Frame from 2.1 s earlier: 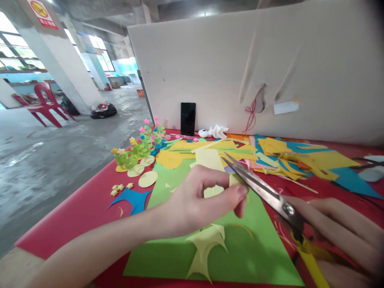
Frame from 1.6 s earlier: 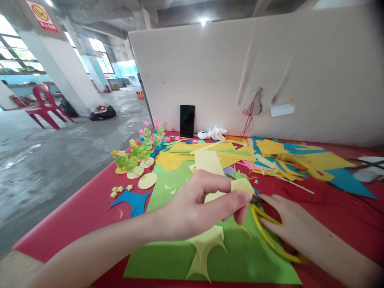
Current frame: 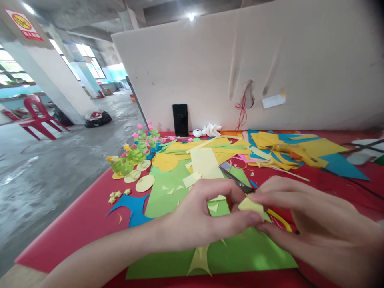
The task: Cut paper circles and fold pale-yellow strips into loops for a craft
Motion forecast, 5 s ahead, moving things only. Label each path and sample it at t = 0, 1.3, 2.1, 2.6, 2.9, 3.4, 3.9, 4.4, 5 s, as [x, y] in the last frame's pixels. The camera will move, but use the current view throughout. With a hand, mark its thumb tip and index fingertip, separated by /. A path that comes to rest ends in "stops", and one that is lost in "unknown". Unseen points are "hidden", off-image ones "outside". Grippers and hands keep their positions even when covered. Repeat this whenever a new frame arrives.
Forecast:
pale-yellow folded paper star: [251, 207] [260, 210] [264, 214] [262, 210] [262, 208] [262, 207] [256, 206] [258, 205] [261, 215]
left hand: [265, 218]/[242, 220] [257, 210]/[246, 223] [260, 212]/[246, 226] [255, 203]/[247, 225] [259, 209]/[249, 225] [255, 205]/[247, 224] [251, 211]/[234, 227] [247, 195]/[240, 219] [258, 211]/[249, 226]
right hand: [257, 218]/[253, 206] [260, 220]/[259, 199] [260, 225]/[261, 205] [260, 221]/[260, 199] [260, 220]/[262, 198] [260, 217]/[261, 196] [257, 217]/[256, 201] [256, 217]/[261, 199] [249, 218]/[251, 196]

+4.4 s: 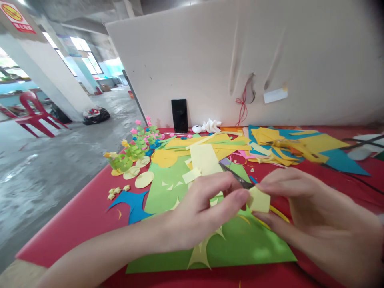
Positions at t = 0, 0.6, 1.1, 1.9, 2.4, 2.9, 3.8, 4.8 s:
pale-yellow folded paper star: [259, 200] [262, 210] [263, 204] [266, 211] [266, 212] [264, 211] [269, 216] [261, 212]
left hand: [247, 190]/[240, 215] [258, 206]/[249, 222] [257, 206]/[253, 211] [261, 219]/[247, 205] [248, 209]/[243, 210] [248, 210]/[246, 212] [269, 231]/[249, 212] [245, 212]/[245, 220]
right hand: [257, 212]/[263, 194] [249, 214]/[252, 191] [259, 221]/[263, 197] [262, 228]/[257, 197] [264, 225]/[251, 198] [255, 224]/[251, 198] [265, 238]/[263, 202] [261, 238]/[261, 205]

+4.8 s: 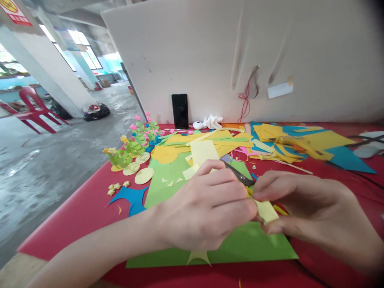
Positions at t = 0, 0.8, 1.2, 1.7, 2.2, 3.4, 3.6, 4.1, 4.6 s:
pale-yellow folded paper star: [266, 211] [273, 212] [273, 216] [270, 218] [274, 214] [272, 219] stops
left hand: [248, 211]/[249, 219] [271, 228]/[251, 209] [267, 225]/[253, 217] [261, 221]/[251, 221] [265, 221]/[250, 209] [268, 223]/[251, 215] [275, 229]/[251, 213] [248, 215]/[250, 222] [257, 216]/[252, 217]
right hand: [266, 238]/[267, 204] [279, 235]/[275, 201] [273, 244]/[279, 206] [288, 249]/[276, 210] [278, 239]/[267, 200] [275, 250]/[267, 206] [272, 245]/[265, 202] [266, 242]/[267, 212] [278, 237]/[266, 203]

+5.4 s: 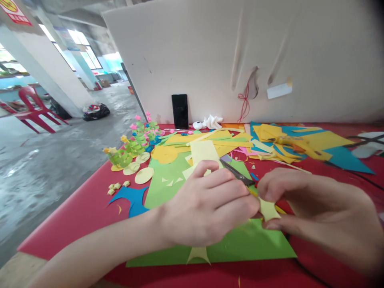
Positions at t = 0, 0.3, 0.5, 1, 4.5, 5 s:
pale-yellow folded paper star: [268, 210] [263, 210] [264, 206] [260, 195] [125, 186] [125, 186]
left hand: [247, 206]/[251, 210] [242, 208]/[247, 215] [252, 211]/[250, 211] [264, 207]/[265, 188] unknown
right hand: [263, 229]/[270, 209] [258, 226]/[262, 205] [260, 218]/[265, 198] [265, 203]/[267, 192] unknown

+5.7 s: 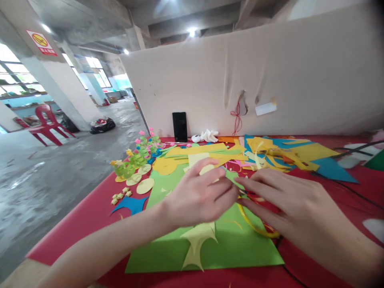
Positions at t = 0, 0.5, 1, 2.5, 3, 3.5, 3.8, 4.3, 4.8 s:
long pale-yellow paper strip: [208, 169] [260, 203] [268, 191] [240, 174] [238, 177] [239, 183] [239, 180] [241, 182] [244, 184]
left hand: [232, 188]/[233, 188] [246, 192]/[241, 207] [247, 200]/[256, 207] [248, 179]/[241, 164] [250, 179]/[243, 166] [242, 176]/[247, 164] [242, 180]/[248, 163] [245, 184]/[248, 164] [245, 186]/[250, 161]
right hand: [254, 192]/[242, 188] [250, 192]/[242, 204] [262, 187]/[259, 191] [249, 187]/[250, 198] [244, 187]/[247, 190] [243, 186]/[250, 192] [245, 184]/[253, 190] [239, 188]/[250, 184] [248, 180]/[251, 181]

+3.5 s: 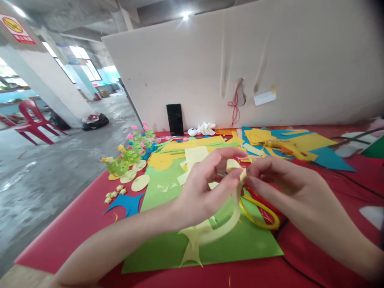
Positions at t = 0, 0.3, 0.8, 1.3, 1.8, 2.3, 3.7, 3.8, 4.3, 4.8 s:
long pale-yellow paper strip: [239, 178] [239, 174] [241, 176] [245, 179] [254, 182] [260, 178] [253, 180] [254, 178] [256, 180] [249, 192]
left hand: [243, 170]/[247, 156] [242, 175]/[250, 155] [246, 179]/[249, 156] [246, 182]/[252, 153] [248, 175]/[255, 155] [251, 194]/[265, 159] [257, 183]/[256, 175] [255, 181]/[255, 174] [250, 177]/[254, 174] [254, 185]/[255, 170]
right hand: [243, 181]/[251, 187] [246, 179]/[254, 185] [239, 184]/[252, 179] [249, 174]/[252, 175] [251, 170]/[252, 165] [262, 171]/[261, 161] [261, 179]/[264, 187] [263, 178]/[265, 185] [265, 177]/[266, 184] [249, 191]/[250, 197]

